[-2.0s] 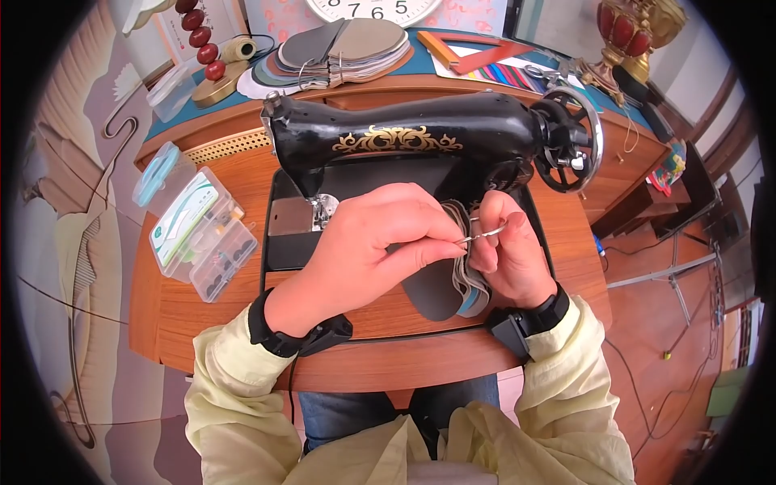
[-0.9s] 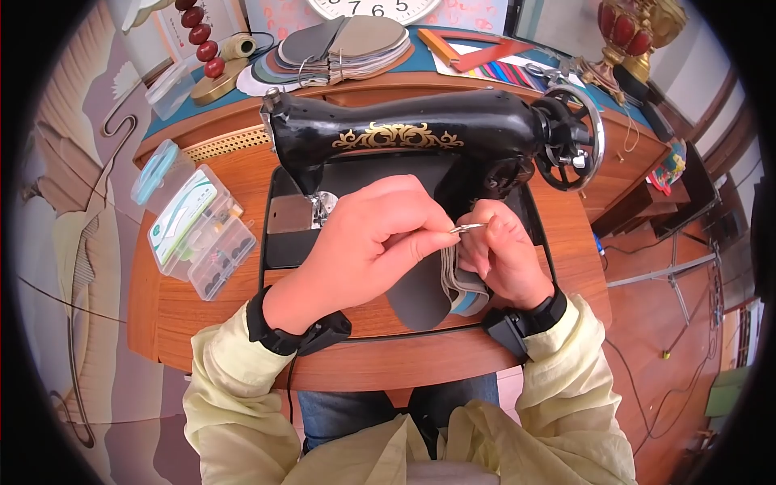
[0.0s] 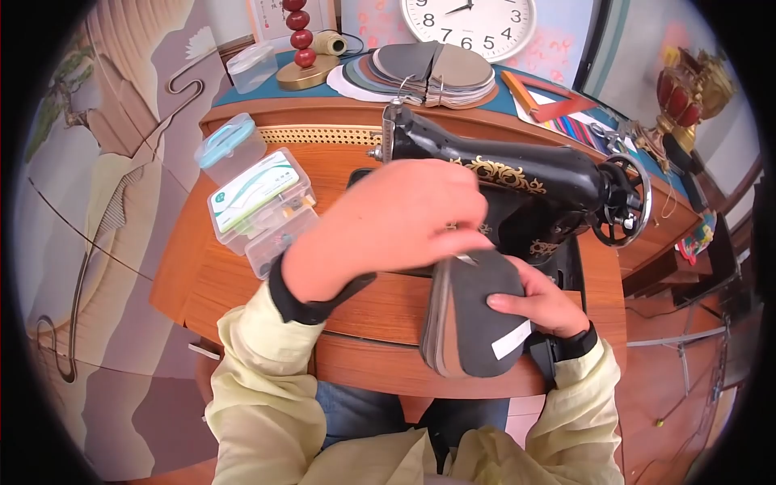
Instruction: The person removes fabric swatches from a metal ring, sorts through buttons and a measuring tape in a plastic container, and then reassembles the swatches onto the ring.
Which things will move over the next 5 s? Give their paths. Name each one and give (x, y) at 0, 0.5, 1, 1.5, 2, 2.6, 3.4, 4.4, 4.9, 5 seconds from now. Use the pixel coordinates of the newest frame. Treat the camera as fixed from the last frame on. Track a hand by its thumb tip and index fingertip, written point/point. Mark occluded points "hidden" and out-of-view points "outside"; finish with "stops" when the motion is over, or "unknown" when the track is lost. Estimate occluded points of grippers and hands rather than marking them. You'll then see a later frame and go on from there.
fabric swatches on metal ring: (475, 315) (451, 228) (458, 218) stops
clear compartment box with hinged lid: (279, 244) (279, 244) (279, 244) (310, 241) (449, 284) (505, 255) (496, 257) (500, 252) (491, 253) (491, 254)
pink binder clip: hidden hidden hidden hidden hidden hidden (460, 239) (475, 255) (463, 262) (463, 262)
blue binder clip: hidden hidden hidden hidden hidden (460, 243) hidden (471, 260) (463, 267) (461, 268)
left hand: (476, 244)/(459, 226) (407, 215)/(400, 192) (315, 234)/(302, 203) (312, 264)/(310, 211) (418, 309)/(443, 250) (460, 289)/(476, 213) (453, 292)/(478, 202) (450, 292)/(444, 179) (428, 284)/(456, 217) (426, 282)/(453, 227)
right hand: (491, 300)/(479, 270) (500, 255)/(510, 211) (479, 298)/(466, 265) (488, 285)/(476, 270) (489, 307)/(479, 259) (503, 280)/(515, 225) (497, 281)/(508, 231) (535, 236)/(514, 243) (529, 240)/(510, 250) (528, 241)/(511, 251)

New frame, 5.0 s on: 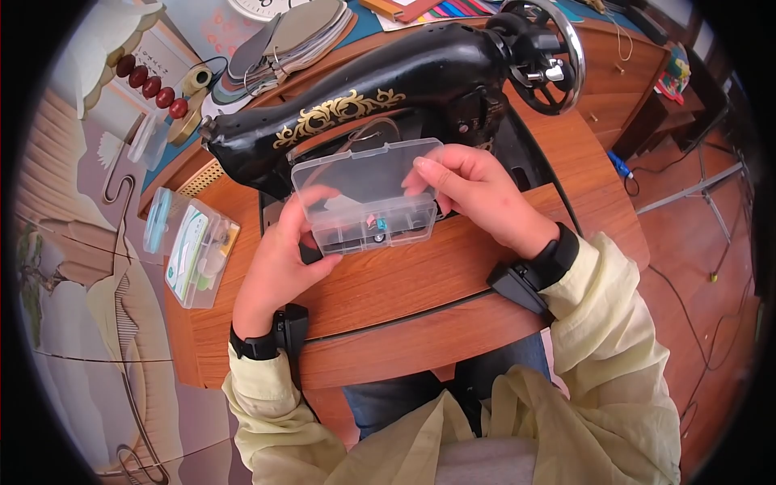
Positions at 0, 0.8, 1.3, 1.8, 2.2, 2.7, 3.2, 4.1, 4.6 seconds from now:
clear compartment box with hinged lid: (370, 206) (360, 241) (358, 253) (360, 259) (359, 250) (372, 229) (351, 216) (362, 206) (352, 209)
large black button: hidden hidden hidden hidden hidden (420, 264) (420, 264) (410, 266) (401, 254)
pink binder clip: (371, 221) (383, 259) (392, 285) stops
blue binder clip: (381, 224) hidden hidden (357, 288) stops
left hand: (340, 261)/(332, 194) (336, 274)/(346, 234) (335, 270)/(358, 239) (330, 269)/(363, 239) (328, 261)/(353, 226) (322, 232)/(326, 200) (298, 198)/(317, 209) (314, 204)/(327, 213) (317, 242)/(295, 215)
right hand: (419, 165)/(411, 184) (404, 238)/(404, 235) (410, 263)/(404, 244) (417, 284)/(403, 253) (416, 268)/(405, 239) (418, 206)/(403, 178) (412, 182)/(416, 164) (422, 275)/(411, 256) (417, 280)/(415, 264)

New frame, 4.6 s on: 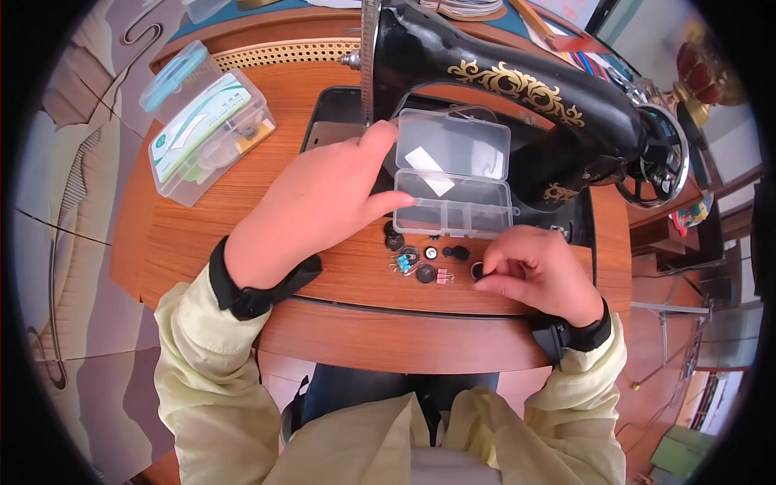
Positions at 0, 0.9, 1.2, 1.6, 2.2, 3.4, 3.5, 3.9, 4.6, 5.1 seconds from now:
large black button: (480, 251) (480, 223) stops
black button with silver rim: (479, 272) (479, 272) (479, 272) (481, 269) (484, 288) (493, 227) stops
medium black button: (461, 252) (461, 252) (461, 252) (461, 252) (461, 252) (460, 254) (461, 259) (500, 211) hidden hidden
left hand: (406, 197)/(390, 152) (413, 243)/(422, 170) (411, 240)/(416, 172) (411, 242)/(405, 169) (408, 240)/(407, 167) (372, 159)/(383, 146) (384, 170)/(404, 155) (394, 163)/(413, 150) (413, 201)/(436, 160) (407, 232)/(435, 157)
right hand: (485, 285)/(496, 270) (508, 228)/(510, 216) (497, 265)/(499, 249) (494, 278)/(491, 254) (489, 291)/(491, 275) (484, 272)/(475, 255) (480, 270)/(476, 256) (519, 223)/(523, 216) (508, 217)/(518, 204) (494, 244)/(504, 221)

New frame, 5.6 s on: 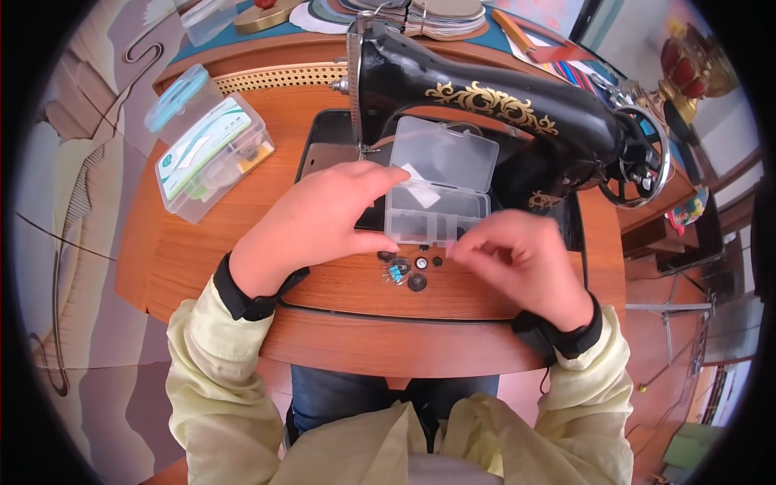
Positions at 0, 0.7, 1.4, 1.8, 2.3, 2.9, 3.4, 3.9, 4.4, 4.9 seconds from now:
pink binder clip: (450, 247) (459, 211) stops
blue binder clip: (396, 274) (396, 274) (454, 194) (445, 210) stops
large dark brown button: (417, 281) (417, 281) (417, 281) (417, 281) (417, 281) (417, 281) (417, 281) (417, 281) (419, 286) (424, 231)
small metal safety pin: hidden hidden (375, 278) (375, 278) (375, 278) (375, 278) (379, 292) (443, 195) hidden hidden
left hand: (389, 248)/(409, 176) (381, 244)/(398, 180) (382, 241)/(399, 178) (382, 241)/(399, 180) (378, 242)/(394, 181) stops
right hand: (465, 256)/(464, 251) (429, 289)/(417, 265) (463, 210)/(466, 197) (411, 282)/(405, 263) (405, 266)/(406, 260) (408, 284)/(402, 276) (396, 282)/(398, 278) (458, 202)/(461, 197) (426, 290)/(425, 275) (436, 233)/(430, 218)

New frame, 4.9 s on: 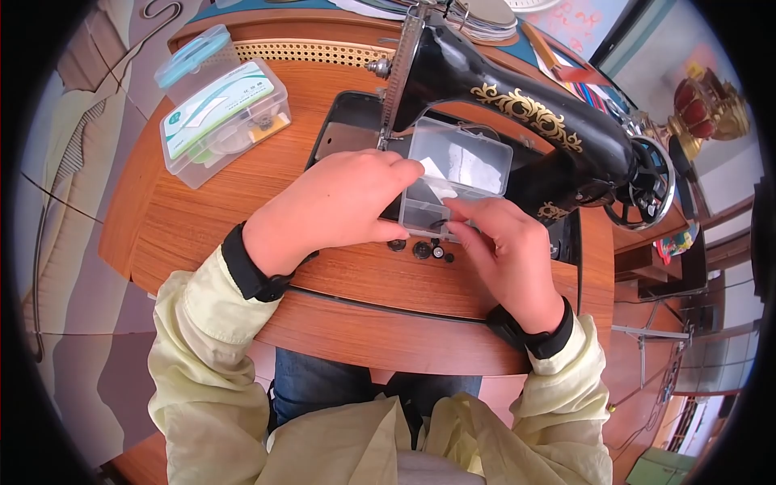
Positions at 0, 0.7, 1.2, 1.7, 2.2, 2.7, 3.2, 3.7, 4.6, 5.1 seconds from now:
large dark brown button: (441, 226) (426, 213) stops
small white and silver button: (438, 252) (449, 246) (456, 241) (453, 240) (456, 247) (455, 252) hidden hidden hidden hidden
right hand: (457, 229)/(454, 213) (438, 263)/(436, 250) (473, 254)/(472, 247) (481, 253)/(473, 251) (478, 252)/(475, 253) (465, 256)/(471, 251) (467, 227)/(468, 216) (463, 253)/(454, 246) (468, 254)/(465, 254) (465, 254)/(465, 253)

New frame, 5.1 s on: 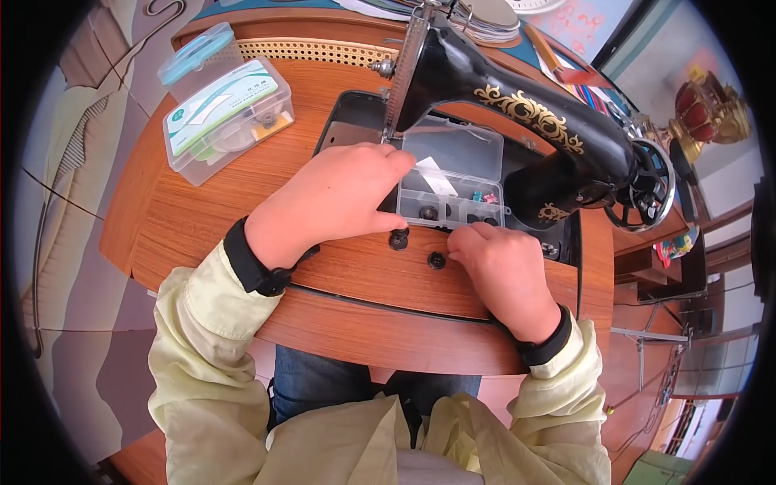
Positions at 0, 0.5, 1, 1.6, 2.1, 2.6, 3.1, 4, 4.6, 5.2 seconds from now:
large dark button: (436, 261) (436, 261) (436, 261) (436, 261) (436, 261) (441, 266) (431, 214) stops
round black button: (398, 241) (398, 241) (398, 241) (398, 241) (398, 241) (398, 241) (398, 241) (405, 264) (419, 300) (419, 300)
round black button: (400, 233) (400, 233) (400, 233) (400, 233) (400, 233) (400, 233) (400, 233) (408, 258) (437, 320) (437, 320)
right hand: (467, 254)/(466, 253) (483, 231)/(485, 225) (484, 258)/(478, 254) (473, 252)/(478, 252) (455, 250)/(453, 239) (446, 270)/(451, 258) (445, 219)/(441, 204) (419, 270)/(413, 253) (428, 312)/(425, 279) (433, 305)/(426, 288)

